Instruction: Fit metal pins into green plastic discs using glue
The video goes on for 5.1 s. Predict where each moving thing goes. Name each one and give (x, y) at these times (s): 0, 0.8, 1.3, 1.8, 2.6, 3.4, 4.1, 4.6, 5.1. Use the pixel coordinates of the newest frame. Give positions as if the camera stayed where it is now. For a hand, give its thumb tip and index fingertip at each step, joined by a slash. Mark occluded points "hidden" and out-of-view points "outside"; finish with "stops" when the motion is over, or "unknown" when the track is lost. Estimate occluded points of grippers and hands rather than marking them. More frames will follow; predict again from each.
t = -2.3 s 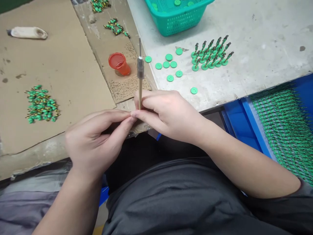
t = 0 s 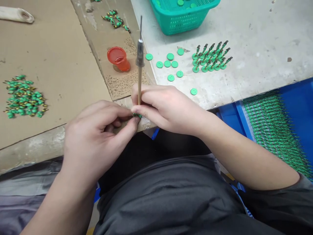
wooden glue applicator stick with metal tip: (140, 70) (145, 62) (158, 91) (157, 93) (200, 68) (202, 104) (249, 119) (293, 122) (255, 99)
small green and gold pin piece: (136, 116) (137, 114) hidden hidden (138, 114) (82, 127) (213, 68) (228, 66) (228, 66)
green plastic disc: (139, 116) (139, 116) hidden hidden (141, 114) (96, 141) (213, 74) (223, 69) (223, 69)
left hand: (136, 116)/(134, 119) (131, 117)/(135, 119) (133, 117)/(134, 122) (133, 116)/(133, 123) (130, 117)/(136, 113) unknown
right hand: (127, 110)/(140, 119) (126, 99)/(139, 108) (133, 115)/(138, 120) (130, 116)/(134, 119) (145, 94)/(152, 105) (172, 115)/(171, 124) (234, 121)/(225, 128) (277, 121)/(256, 128) (249, 119)/(240, 92)

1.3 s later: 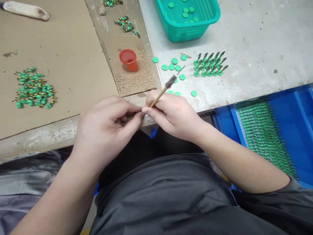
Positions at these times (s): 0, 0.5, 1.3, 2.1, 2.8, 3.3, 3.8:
wooden glue applicator stick with metal tip: (164, 90) (163, 92) (202, 72) (201, 103) (240, 118) (274, 122) (245, 101)
small green and gold pin piece: hidden hidden (142, 111) (108, 113) (211, 73) (224, 73) (224, 73)
green plastic disc: hidden hidden (144, 110) (115, 125) (211, 78) (220, 75) (220, 75)
left hand: (139, 112)/(139, 118) (139, 112)/(138, 118) (137, 113)/(141, 109) unknown
right hand: (141, 109)/(145, 115) (139, 111)/(140, 114) (156, 90)/(160, 101) (175, 112)/(174, 119) (228, 119)/(220, 125) (262, 120)/(246, 126) (239, 117)/(233, 94)

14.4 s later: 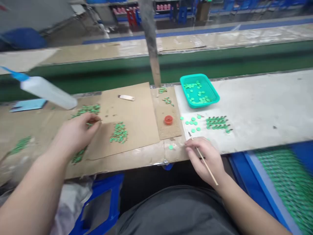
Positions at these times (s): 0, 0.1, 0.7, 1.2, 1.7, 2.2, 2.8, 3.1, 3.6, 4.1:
wooden glue applicator stick with metal tip: (203, 159) (204, 159) (202, 169) (181, 153) (192, 141) (198, 136) (198, 136) (198, 136) (190, 139) (196, 135)
small green and gold pin piece: hidden (116, 130) (177, 169) (160, 148) (173, 144) (174, 144) (174, 144) (175, 144) (178, 145) (178, 146)
right hand: (191, 148)/(187, 148) (194, 148)/(189, 148) (177, 169)/(183, 165) (173, 147)/(171, 147) (198, 141)/(190, 141) (197, 141)/(190, 142) (195, 141)/(202, 145) (195, 142)/(198, 135) (189, 144)/(187, 147) (185, 143)/(187, 144)

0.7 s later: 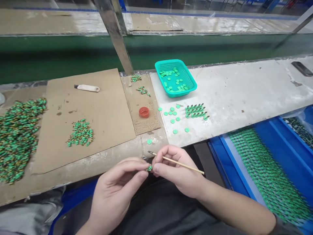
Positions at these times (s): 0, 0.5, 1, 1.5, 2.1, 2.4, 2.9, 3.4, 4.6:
wooden glue applicator stick with metal tip: (176, 163) (158, 148) (166, 134) (172, 128) (171, 128) (171, 128) (165, 132) (171, 127) (180, 122)
small green and gold pin piece: (150, 168) (131, 147) (148, 140) (149, 140) (150, 140) (150, 140) (154, 140) (152, 142) (154, 138)
left hand: (141, 168)/(147, 169) (127, 146)/(129, 147) (144, 140)/(147, 140) (147, 140)/(148, 140) (147, 140)/(149, 141) (147, 140)/(148, 141) (149, 142)/(151, 141) (146, 142)/(148, 143) (152, 137)/(154, 137)
right hand: (148, 169)/(157, 162) (149, 143)/(146, 144) (173, 133)/(163, 134) (171, 134)/(163, 136) (169, 134)/(175, 138) (169, 134)/(171, 127) (164, 137)/(163, 141) (159, 138)/(161, 139) (172, 131)/(172, 135)

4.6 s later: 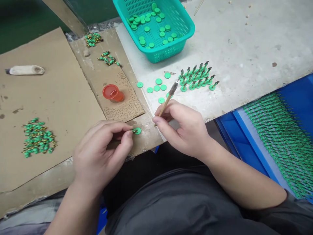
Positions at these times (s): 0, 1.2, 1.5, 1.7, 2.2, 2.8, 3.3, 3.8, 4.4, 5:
wooden glue applicator stick with metal tip: (167, 101) (152, 101) (131, 100) (130, 103) (117, 117) (141, 112) (123, 142) (138, 111) (126, 121) (195, 104)
right hand: (155, 119)/(157, 124) (143, 121)/(149, 129) (130, 125)/(131, 130) (131, 127)/(132, 137) (129, 130)/(122, 133) (132, 129)/(135, 137) (130, 135)/(127, 140) (129, 128)/(132, 136) (128, 131)/(124, 135) (155, 122)/(159, 126)

